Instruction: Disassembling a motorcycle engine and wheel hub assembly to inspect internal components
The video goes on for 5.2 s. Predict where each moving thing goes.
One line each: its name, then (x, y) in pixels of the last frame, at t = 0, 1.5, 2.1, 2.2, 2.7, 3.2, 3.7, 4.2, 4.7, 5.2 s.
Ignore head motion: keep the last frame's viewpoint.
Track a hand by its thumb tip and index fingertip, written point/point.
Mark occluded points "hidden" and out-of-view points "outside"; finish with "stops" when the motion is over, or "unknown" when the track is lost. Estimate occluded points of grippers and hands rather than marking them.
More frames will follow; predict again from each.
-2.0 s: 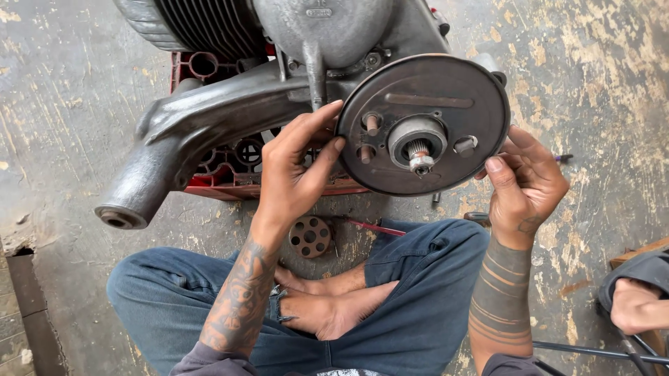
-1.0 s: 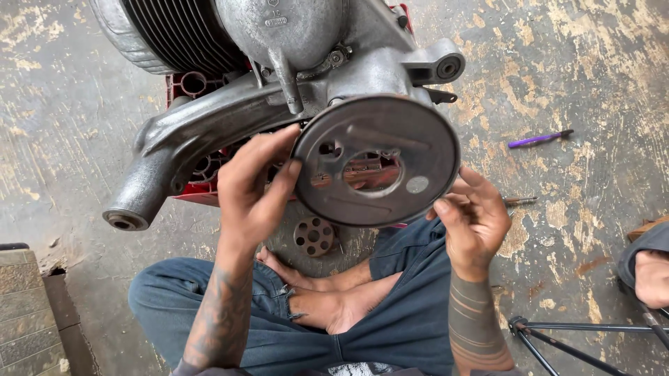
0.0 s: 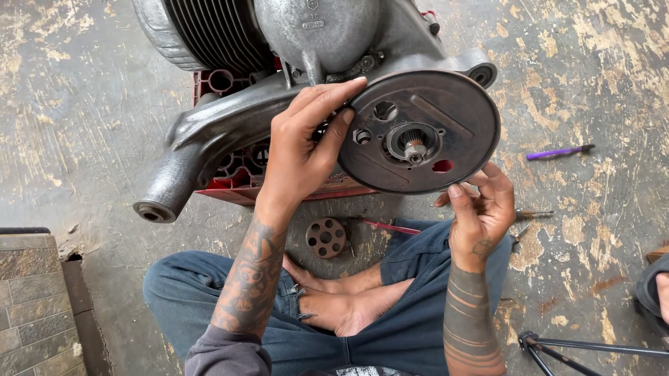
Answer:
round dark metal brake backing plate: (417, 133) (485, 325) (433, 215) (432, 190) (422, 135) (423, 132) (422, 135) (418, 131) (415, 136) (418, 131)
left hand: (348, 112)/(362, 85) (409, 270)/(419, 258) (384, 190)/(385, 158) (362, 182)/(355, 139) (346, 143)/(348, 108) (346, 137)/(349, 102) (348, 133)/(353, 101) (343, 129)/(352, 88) (342, 133)/(351, 93) (344, 156)/(355, 87)
right hand: (457, 187)/(486, 164) (407, 275)/(387, 277) (502, 221)/(507, 198) (505, 194)/(511, 175) (491, 140)/(499, 120) (491, 139)/(501, 115) (485, 149)/(500, 123) (475, 154)/(497, 122) (473, 150)/(492, 124) (474, 147)/(498, 119)

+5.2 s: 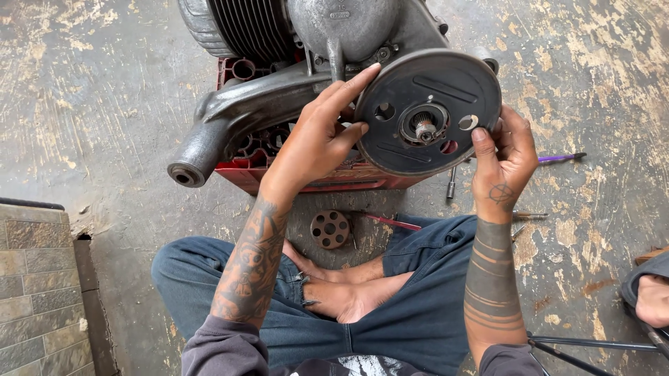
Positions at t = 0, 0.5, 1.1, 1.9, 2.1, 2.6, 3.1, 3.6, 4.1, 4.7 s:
round dark metal brake backing plate: (428, 113) (423, 112) (426, 125) (429, 175) (428, 217) (443, 235) (455, 238) (520, 277) (506, 230) (470, 123)
left hand: (361, 133)/(376, 67) (359, 121)/(369, 64) (352, 149)/(354, 91) (348, 194)/(347, 174) (346, 220)/(345, 232) (390, 333)/(378, 304) (408, 311)/(404, 258) (425, 324)/(426, 282) (396, 231)/(405, 192) (367, 127)/(374, 72)
right hand: (475, 131)/(497, 105) (470, 140)/(491, 114) (489, 135)/(507, 108) (501, 186)/(530, 167) (498, 199)/(517, 209) (511, 177)/(518, 165) (477, 248)/(531, 157) (408, 294)/(478, 284) (533, 298)/(508, 227) (518, 165)/(582, 124)

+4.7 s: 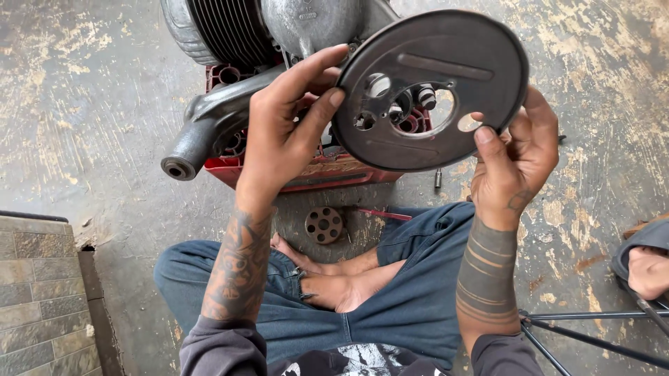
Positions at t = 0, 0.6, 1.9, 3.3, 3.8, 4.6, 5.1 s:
round dark metal brake backing plate: (430, 92) (402, 103) (399, 98) (401, 103) (407, 100) (399, 98) (401, 103)
left hand: (340, 100)/(340, 50) (340, 103)/(345, 68) (336, 108)/(339, 73) (332, 124)/(331, 85) (341, 100)/(346, 64) (341, 85)/(350, 54) (335, 99)/(340, 70)
right hand: (481, 131)/(529, 88) (445, 131)/(475, 101) (443, 120)/(468, 86) (450, 127)/(472, 93) (454, 136)/(481, 106) (440, 140)/(465, 115) (456, 127)/(472, 106)

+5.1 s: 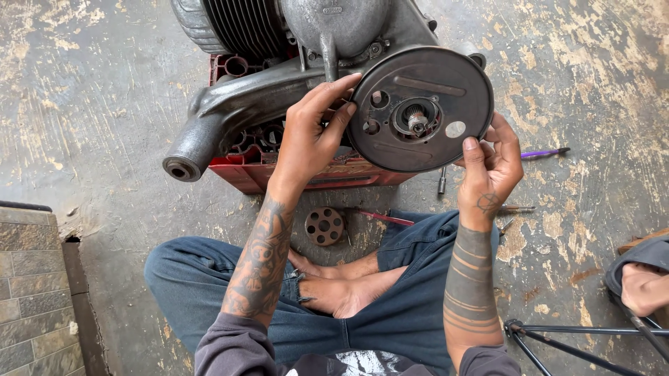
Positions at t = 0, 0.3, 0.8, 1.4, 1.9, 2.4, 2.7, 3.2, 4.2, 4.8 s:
round dark metal brake backing plate: (420, 110) (421, 105) (416, 97) (416, 92) (421, 101) (426, 96) (417, 101) (414, 99) (417, 103) (408, 155)
left hand: (350, 102)/(359, 72) (349, 107)/(354, 72) (347, 111)/(349, 72) (348, 105)/(349, 76) (354, 131)/(357, 87) (360, 125)/(361, 81) (359, 128)/(355, 88) (362, 122)/(360, 89) (363, 127)/(360, 92) (335, 201)/(331, 159)
right hand: (475, 138)/(493, 116) (481, 126)/(498, 102) (469, 120)/(489, 83) (468, 113)/(483, 88) (458, 136)/(482, 95) (471, 125)/(494, 90) (461, 134)/(484, 103) (459, 140)/(473, 118) (461, 142)/(473, 122) (465, 179)/(475, 152)

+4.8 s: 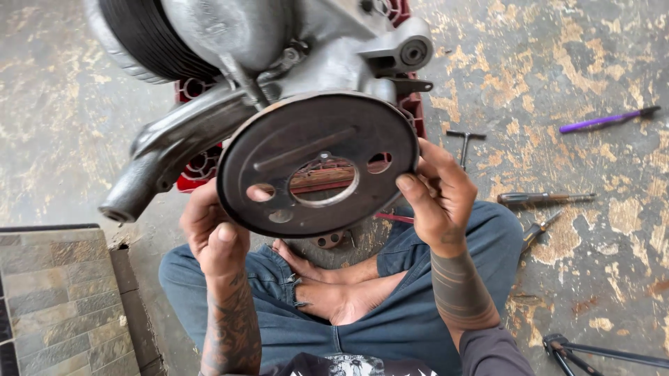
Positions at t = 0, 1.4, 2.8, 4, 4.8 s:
round dark metal brake backing plate: (318, 165) (343, 141) (344, 105) (341, 99) (307, 170)
left hand: (226, 232)/(230, 183) (255, 154)/(224, 109) (253, 121)/(241, 96) (248, 110)/(238, 89) (221, 215)/(194, 183)
right hand: (406, 180)/(416, 145) (426, 159)/(431, 139) (412, 139)/(418, 127) (410, 135)/(419, 122) (399, 177)/(403, 157)

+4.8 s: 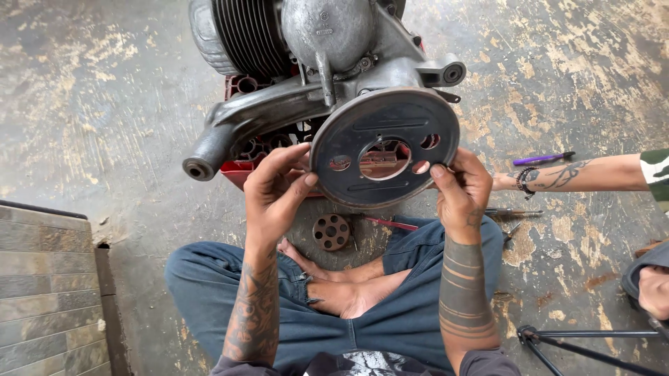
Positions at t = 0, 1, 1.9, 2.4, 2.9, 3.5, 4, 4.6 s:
round dark metal brake backing plate: (385, 149) (373, 197) (414, 218) (401, 198) (407, 140) (416, 103) stops
left hand: (317, 174)/(306, 143) (304, 208)/(304, 164) (366, 221)/(363, 189) (357, 205)/(354, 187) (352, 150)/(343, 112) (352, 114)/(348, 79) (350, 108)/(347, 77) (347, 119)/(345, 89)
right hand: (441, 167)/(445, 153) (422, 192)/(421, 175) (397, 199)/(377, 179) (469, 195)/(451, 175) (469, 163)/(473, 150) (464, 138)/(475, 120) (453, 142)/(466, 124) (460, 136)/(473, 119)

